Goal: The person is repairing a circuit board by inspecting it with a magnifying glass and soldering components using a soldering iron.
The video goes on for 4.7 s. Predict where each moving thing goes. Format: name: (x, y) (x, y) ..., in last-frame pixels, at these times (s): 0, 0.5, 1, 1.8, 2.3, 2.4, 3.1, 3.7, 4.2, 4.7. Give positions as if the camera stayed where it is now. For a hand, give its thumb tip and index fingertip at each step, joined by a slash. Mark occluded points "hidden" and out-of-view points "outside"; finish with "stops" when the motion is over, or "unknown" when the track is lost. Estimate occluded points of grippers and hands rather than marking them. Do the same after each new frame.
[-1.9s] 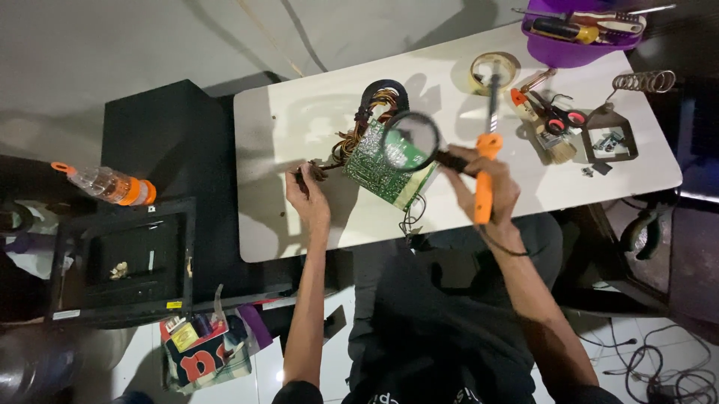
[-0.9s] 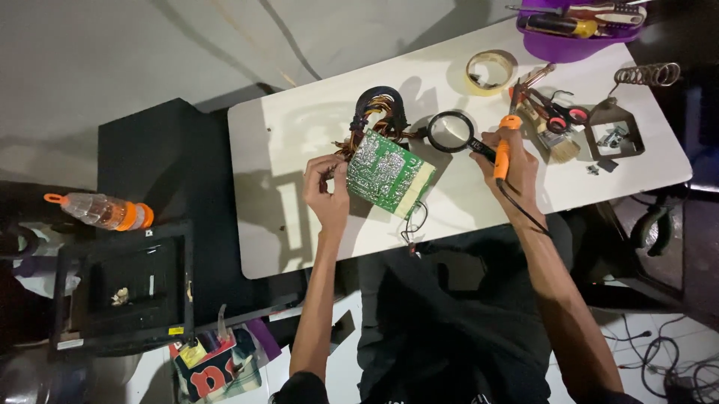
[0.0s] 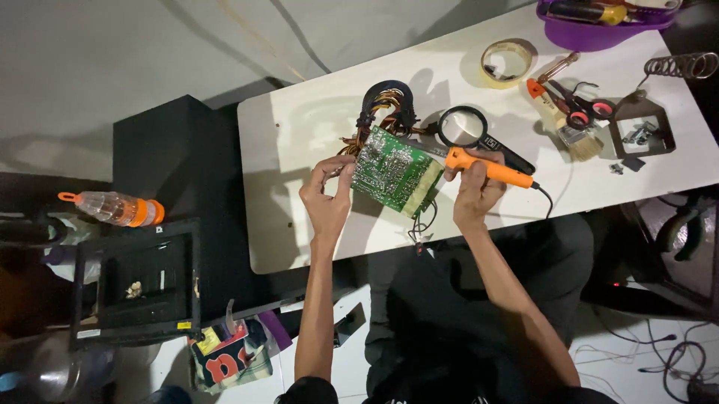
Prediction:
orange soldering iron: (458, 159) (449, 173) (441, 176) (441, 177) (448, 185) (448, 185) (503, 136) (508, 132) (469, 169) (453, 175)
black magnifying glass: (463, 127) (463, 127) (463, 127) (463, 127) (463, 127) (463, 127) (463, 127) (461, 127) (401, 160) (384, 171)
left hand: (351, 163)/(351, 164) (353, 162)/(353, 164) (356, 163)/(356, 164) (354, 163)/(356, 164) (350, 163)/(352, 164) (350, 163)/(352, 163) (316, 179)/(322, 180) stops
right hand: (485, 162)/(471, 151) (466, 169)/(459, 170) (455, 173)/(453, 173) (455, 174)/(450, 173) (468, 178)/(461, 180) (467, 178)/(461, 181) (481, 152)/(479, 152) (483, 151)/(494, 143) (426, 182)/(450, 178) (412, 197)/(439, 181)

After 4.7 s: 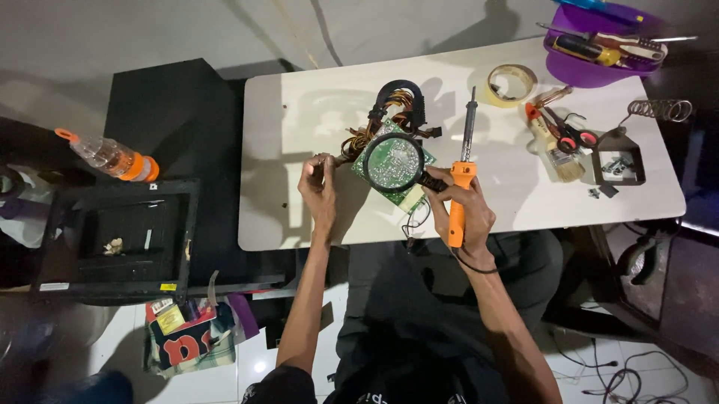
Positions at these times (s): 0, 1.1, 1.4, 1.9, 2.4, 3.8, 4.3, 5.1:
orange soldering iron: (463, 173) (517, 146) (526, 135) (516, 137) (524, 135) (434, 196) stops
black magnifying glass: (394, 163) (456, 127) (472, 126) (469, 132) stops
left hand: (330, 157)/(335, 160) (327, 161)/(331, 164) (328, 162)/(332, 168) (361, 154)/(361, 155) (365, 152)/(365, 153) stops
right hand: (421, 188)/(448, 178) (471, 158)/(492, 165) (489, 148)/(505, 142) (488, 156)/(498, 143) (499, 145)/(513, 128) (440, 200)/(444, 197) stops

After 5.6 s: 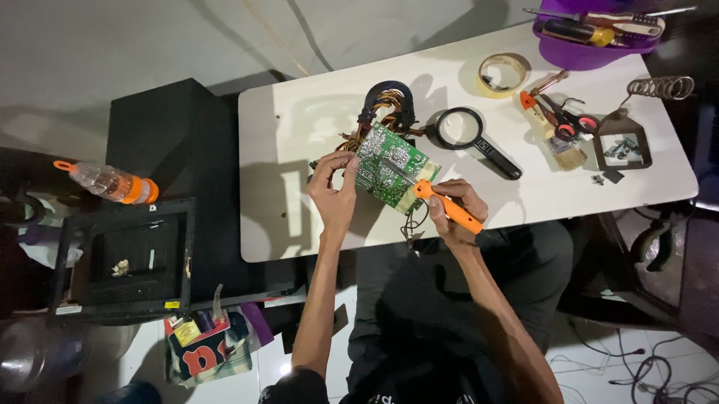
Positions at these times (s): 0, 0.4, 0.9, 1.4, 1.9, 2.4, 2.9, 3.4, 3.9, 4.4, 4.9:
left hand: (355, 157)/(355, 159) (354, 157)/(356, 158) (356, 157)/(356, 157) (358, 157)/(358, 157) (354, 157)/(355, 156) (346, 163)/(348, 162) (325, 171)/(330, 173) (328, 170)/(331, 170) (334, 171)/(333, 165) (340, 172)/(346, 169) (342, 172)/(345, 169)

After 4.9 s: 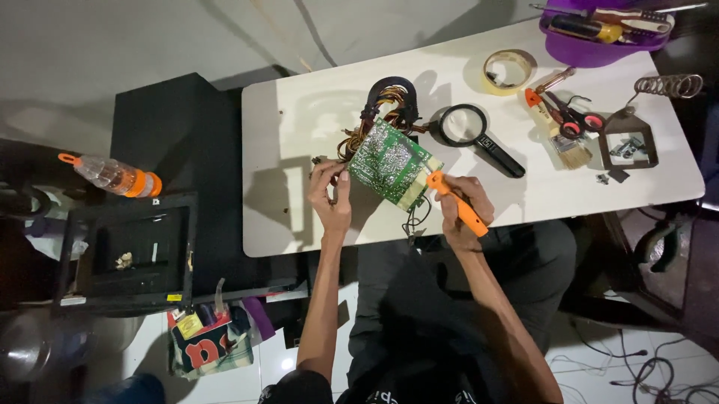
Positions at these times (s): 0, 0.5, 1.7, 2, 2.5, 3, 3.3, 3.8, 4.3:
orange soldering iron: (436, 181) (490, 122) (448, 181) (448, 180) (445, 180) stops
black magnifying glass: (463, 126) (463, 126) (386, 173) (384, 172) (381, 173) stops
right hand: (446, 188)/(447, 180) (469, 146)/(474, 138) (408, 194)/(426, 181) (406, 197)/(428, 179) (411, 191)/(421, 192) (406, 191)/(422, 190) (406, 190)/(419, 194) (401, 195)/(417, 189) (404, 196)/(417, 184)

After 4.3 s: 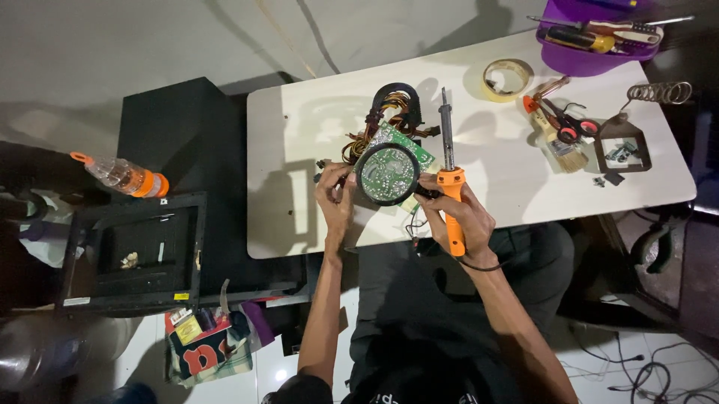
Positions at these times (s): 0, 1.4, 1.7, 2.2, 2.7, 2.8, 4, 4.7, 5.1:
orange soldering iron: (451, 182) (450, 181) (450, 181) (520, 142) (517, 138) (517, 138) (519, 140) (509, 155) (481, 151)
black magnifying glass: (389, 175) (388, 174) (388, 174) (462, 129) (471, 137) stops
left hand: (353, 171)/(356, 168) (353, 169)/(356, 167) (352, 171)/(356, 167) (327, 174)/(329, 162) (344, 188)/(332, 170) (347, 195)/(329, 173) (339, 187)/(336, 178) (338, 166)/(336, 159) (337, 154)/(340, 149)
right hand: (413, 196)/(427, 185) (408, 197)/(425, 192) (410, 197)/(425, 195) (477, 156)/(492, 160) (491, 156)/(497, 148) (491, 156)/(497, 148) (491, 161)/(502, 150) (495, 173)/(516, 146) (485, 165)/(494, 142)

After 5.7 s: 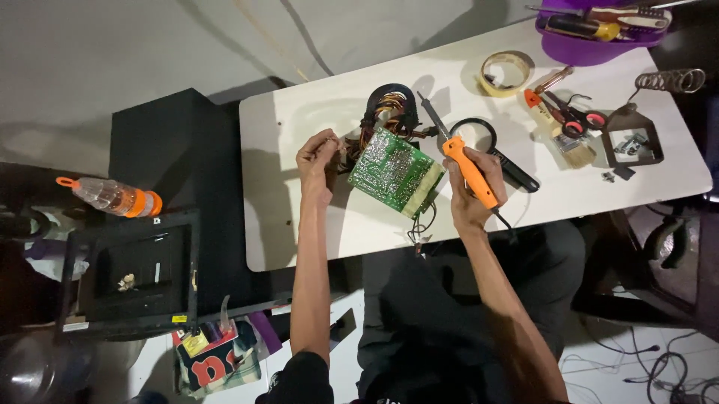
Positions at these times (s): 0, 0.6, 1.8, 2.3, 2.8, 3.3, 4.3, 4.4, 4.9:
orange soldering iron: (455, 149) (458, 169) (441, 179) stops
left hand: (333, 141)/(331, 132) (357, 154)/(355, 151) (362, 156)/(363, 156) stops
right hand: (453, 159)/(467, 151) (469, 177)/(470, 170) (448, 183)/(450, 177) stops

